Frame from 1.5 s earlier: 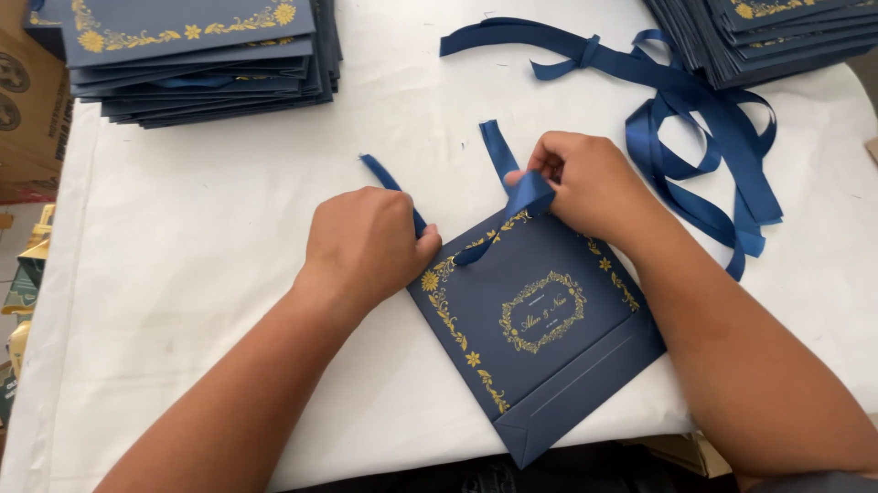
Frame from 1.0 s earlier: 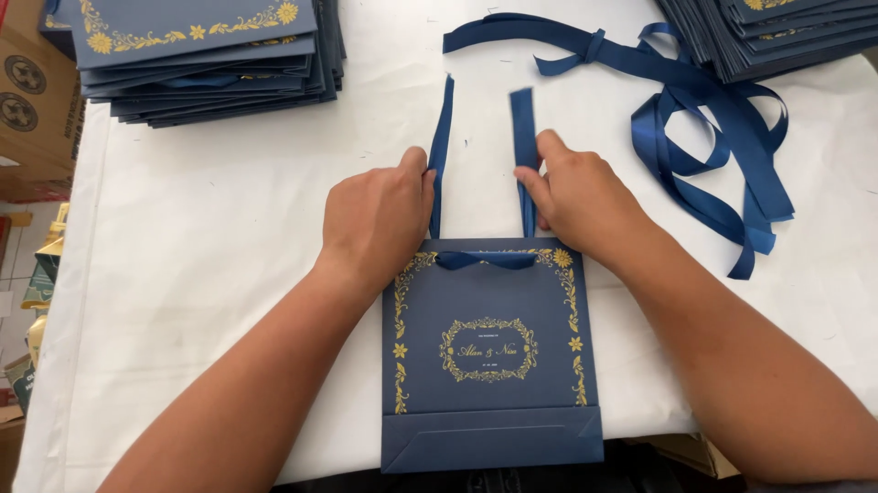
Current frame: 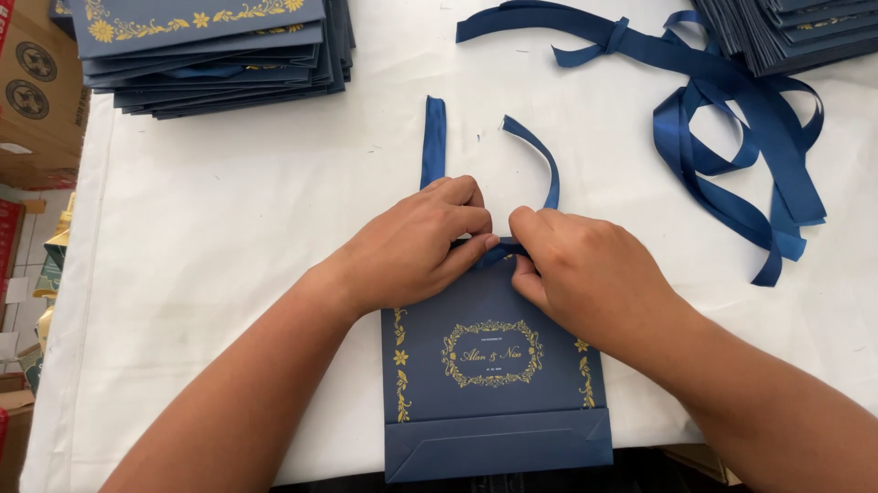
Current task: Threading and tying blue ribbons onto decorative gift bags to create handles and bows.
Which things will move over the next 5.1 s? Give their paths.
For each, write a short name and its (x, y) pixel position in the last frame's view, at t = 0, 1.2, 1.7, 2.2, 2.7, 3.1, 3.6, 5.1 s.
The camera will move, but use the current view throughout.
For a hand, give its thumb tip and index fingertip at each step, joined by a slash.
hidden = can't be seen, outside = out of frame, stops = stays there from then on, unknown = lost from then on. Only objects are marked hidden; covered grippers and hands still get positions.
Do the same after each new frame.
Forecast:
blue satin ribbon: (502, 246) (488, 191) (488, 186) (490, 174) (485, 170) (477, 179) (483, 182) (489, 183)
left hand: (494, 238)/(483, 252) (445, 191)/(421, 204) (434, 194)/(420, 201) (423, 170)/(419, 187) (467, 135)/(460, 122) (451, 118)/(442, 82) (476, 130)/(479, 125) (474, 137)/(481, 113)
right hand: (525, 257)/(541, 255) (532, 197)/(538, 201) (532, 167)/(539, 183) (526, 167)/(541, 148) (514, 146)/(507, 130) (496, 142)/(489, 143) (479, 149)/(492, 161) (481, 131)/(475, 146)

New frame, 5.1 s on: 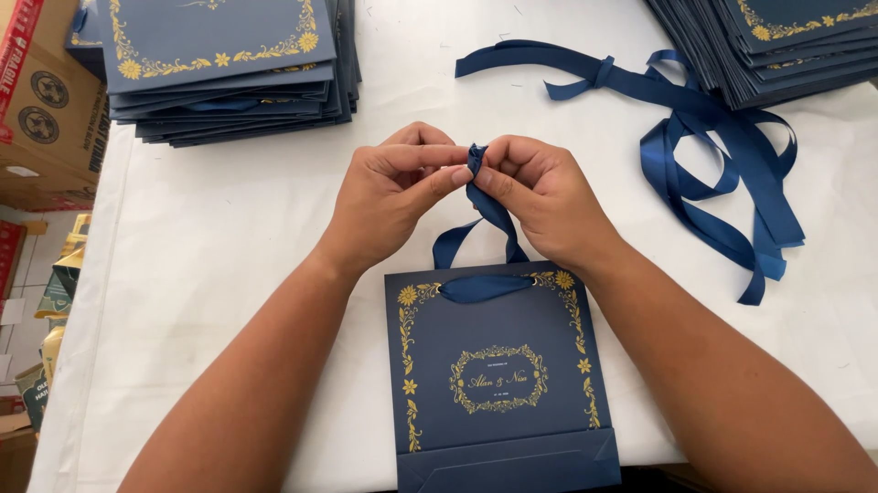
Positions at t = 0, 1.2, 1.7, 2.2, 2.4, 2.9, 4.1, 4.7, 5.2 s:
navy gift bag with gold floral print: (499, 379) (499, 379) (499, 379) (499, 379) (499, 379) (499, 379) (511, 299) (499, 304) (486, 310)
blue satin ribbon: (483, 212) (474, 208) (467, 205) (463, 208) (463, 206) (468, 204) (467, 171) (468, 198) (451, 197)
left hand: (469, 172)/(475, 149) (433, 136)/(456, 133) (429, 133)/(449, 128) (433, 136)/(450, 134) (423, 133)/(443, 130) (433, 135)/(451, 134) (440, 135)/(454, 131) (454, 187)/(438, 91) (436, 215)/(445, 116)
right hand: (475, 166)/(470, 179) (467, 187)/(454, 192) (465, 196)/(478, 189) (462, 207)/(463, 187) (467, 205)/(468, 171) (451, 191)/(463, 209) (493, 163)/(484, 185) (455, 168)/(454, 180) (464, 192)/(463, 207)

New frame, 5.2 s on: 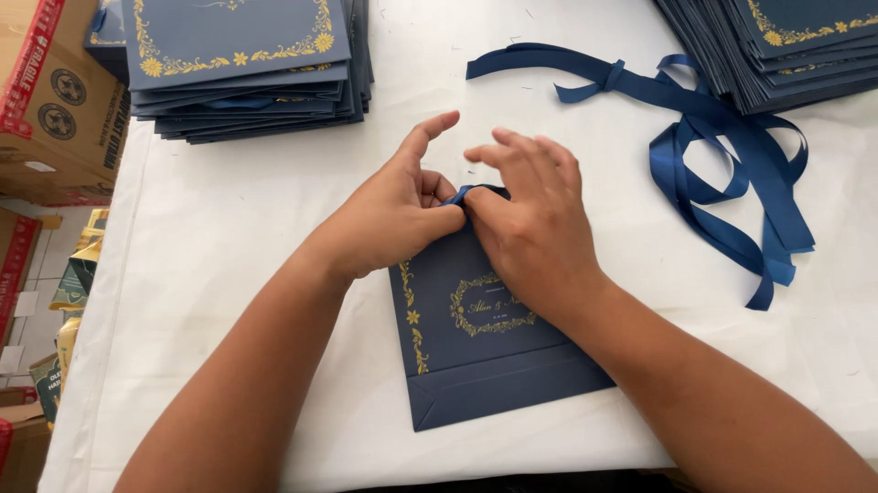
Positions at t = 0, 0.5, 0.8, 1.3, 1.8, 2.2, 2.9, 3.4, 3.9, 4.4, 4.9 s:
blue satin ribbon: (466, 197) (465, 198) (475, 191) (470, 203) (472, 203) (475, 198) (488, 190) (492, 189) (487, 189) stops
left hand: (451, 214)/(461, 117) (461, 183)/(435, 86) (471, 185)/(464, 82) (457, 195)/(479, 94) (455, 199)/(486, 110) (459, 193)/(483, 105) (464, 164)/(444, 82) (484, 166)/(490, 166) (465, 174)/(474, 180) (458, 185)/(467, 183) (458, 180)/(466, 178)
right hand: (479, 192)/(477, 206) (469, 198)/(467, 200) (475, 186)/(486, 202) (479, 206)/(490, 214) (494, 201)/(490, 214) (475, 194)/(486, 209) (500, 175)/(491, 171) (495, 169)/(495, 163) (484, 177)/(503, 173) (476, 186)/(494, 179) (487, 177)/(479, 177)

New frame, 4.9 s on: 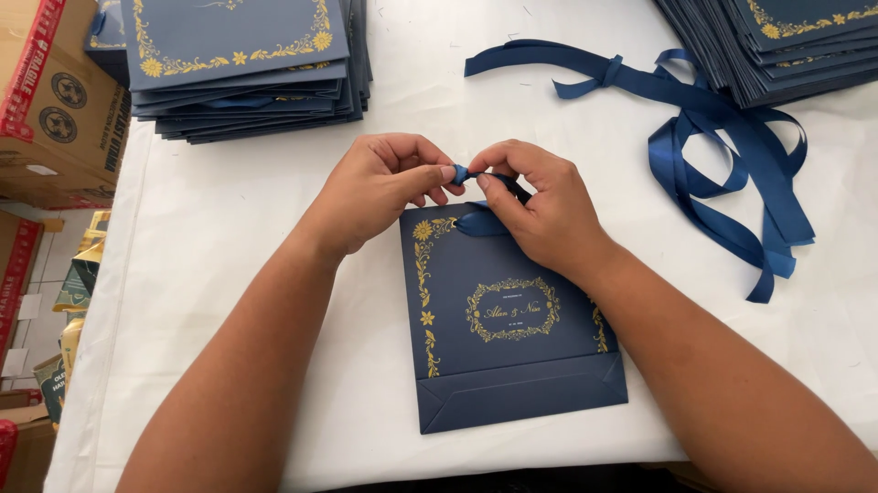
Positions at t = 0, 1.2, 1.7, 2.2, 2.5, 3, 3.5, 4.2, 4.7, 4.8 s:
left hand: (451, 177)/(459, 176) (454, 163)/(465, 167) (457, 164)/(464, 170) (473, 177)/(475, 152) (464, 164)/(472, 155) (458, 157)/(458, 159) (477, 185)/(489, 148) (466, 173)/(472, 165) (459, 175)/(457, 180) (459, 175)/(462, 171)
right hand: (480, 175)/(472, 174) (486, 171)/(482, 185) (494, 169)/(492, 179) (490, 163)/(483, 175) (491, 162)/(485, 174) (492, 167)/(489, 182) (487, 171)/(485, 183) (501, 165)/(493, 178) stops

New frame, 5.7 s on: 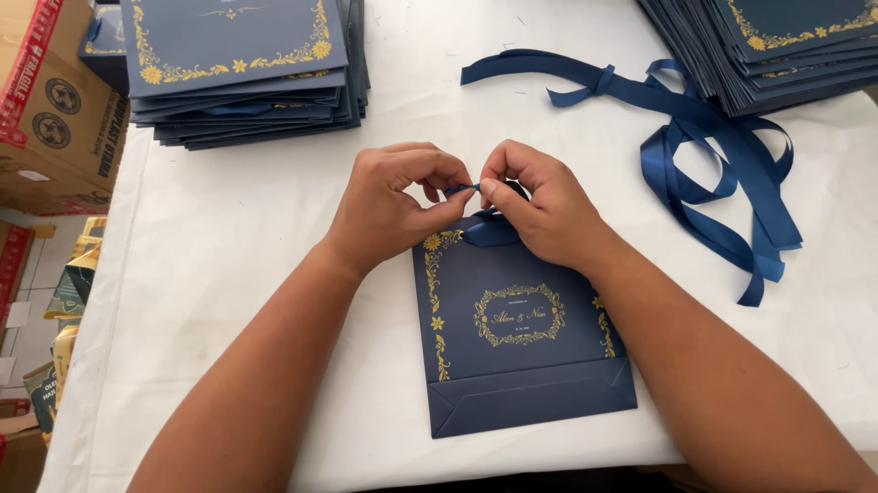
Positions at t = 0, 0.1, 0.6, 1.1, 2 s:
navy gift bag with gold floral print: (521, 322) (521, 322) (527, 316) (608, 310) (648, 324)
blue satin ribbon: (481, 200) (484, 193) (516, 171) (602, 276) (620, 311)
left hand: (470, 193)/(469, 184) (471, 185)/(469, 174) (467, 217)/(469, 204) (479, 383)/(536, 376) (543, 388)/(559, 368)
right hand: (485, 181)/(484, 193) (488, 173)/(484, 182) (524, 133)/(521, 127) (649, 335)/(651, 243) (637, 409)/(695, 346)

